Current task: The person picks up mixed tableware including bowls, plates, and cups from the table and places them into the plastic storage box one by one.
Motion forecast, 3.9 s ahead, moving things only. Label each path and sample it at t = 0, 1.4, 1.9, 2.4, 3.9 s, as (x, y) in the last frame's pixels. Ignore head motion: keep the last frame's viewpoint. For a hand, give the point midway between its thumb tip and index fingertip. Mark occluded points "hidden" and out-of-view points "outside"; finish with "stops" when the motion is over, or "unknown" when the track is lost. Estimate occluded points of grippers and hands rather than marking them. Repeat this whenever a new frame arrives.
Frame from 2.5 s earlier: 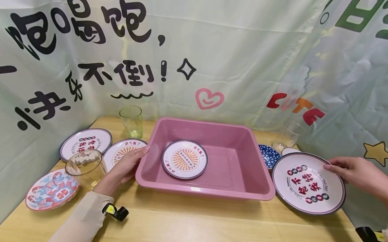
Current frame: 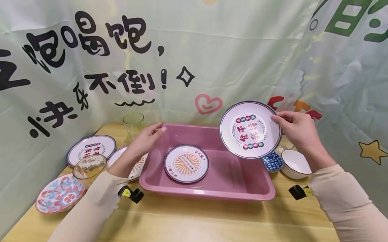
white plate with red Chinese characters: (250, 130) (209, 132) (202, 136) (197, 143) (190, 157)
left hand: (167, 124) (188, 119) (184, 124) (181, 130) (174, 144)
right hand: (276, 116) (232, 123) (224, 129) (218, 137) (212, 156)

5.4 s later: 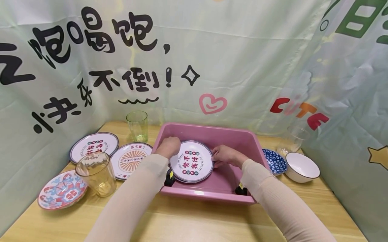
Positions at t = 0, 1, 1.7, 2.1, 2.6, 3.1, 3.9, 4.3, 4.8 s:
left hand: (177, 150) (177, 151) (180, 147) (186, 141) (182, 129) (162, 122) (143, 128) (146, 131) (142, 136)
right hand: (214, 159) (213, 160) (216, 156) (217, 148) (230, 139) (251, 139) (266, 151) stops

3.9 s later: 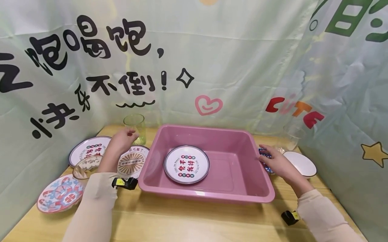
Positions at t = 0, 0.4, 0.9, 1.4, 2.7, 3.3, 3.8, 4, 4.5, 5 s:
amber transparent cup: (89, 168) (89, 168) (89, 168) (89, 168) (89, 168) (99, 175) (96, 176) (95, 177) (88, 177) (94, 164)
left hand: (139, 131) (142, 133) (138, 138) (115, 145) (95, 160) (92, 166) (91, 167) (92, 166) (90, 162) (95, 151)

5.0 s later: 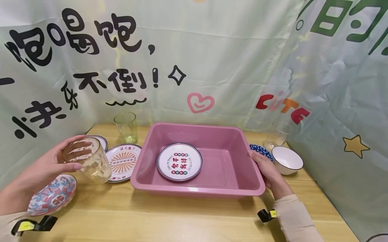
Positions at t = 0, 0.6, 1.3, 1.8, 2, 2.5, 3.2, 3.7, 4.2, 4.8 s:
amber transparent cup: (89, 160) (99, 142) (120, 126) (139, 124) (147, 124) (163, 123) (179, 121) (188, 122) (196, 122) (206, 126)
left hand: (85, 151) (92, 131) (114, 115) (136, 111) (145, 110) (161, 112) (179, 110) (189, 109) (197, 109) (209, 114)
right hand: (252, 150) (253, 150) (253, 151) (252, 151) (252, 151) (250, 149) (245, 131) (230, 119) (220, 114) (221, 113)

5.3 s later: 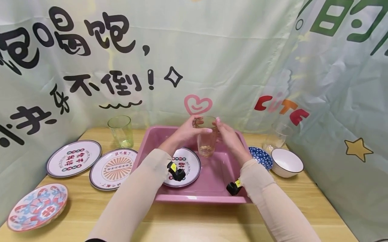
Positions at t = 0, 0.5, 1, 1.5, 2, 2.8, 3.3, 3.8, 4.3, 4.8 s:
amber transparent cup: (206, 136) (207, 139) (207, 142) (207, 144) stops
left hand: (210, 123) (209, 125) (210, 131) (213, 134) (212, 136) (213, 137) (213, 137) (202, 133) (192, 133) (177, 135)
right hand: (218, 121) (216, 125) (213, 131) (211, 132) (212, 133) (213, 134) (214, 135) (222, 134) (229, 135) (239, 137)

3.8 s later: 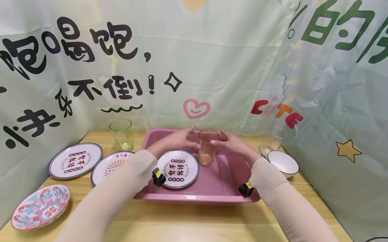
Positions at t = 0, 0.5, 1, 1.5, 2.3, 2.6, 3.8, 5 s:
left hand: (201, 135) (191, 135) (176, 137) (157, 139) (143, 146) (143, 149) (146, 155) (146, 155)
right hand: (219, 136) (226, 137) (235, 139) (247, 147) (249, 156) (249, 158) (265, 155) (290, 147)

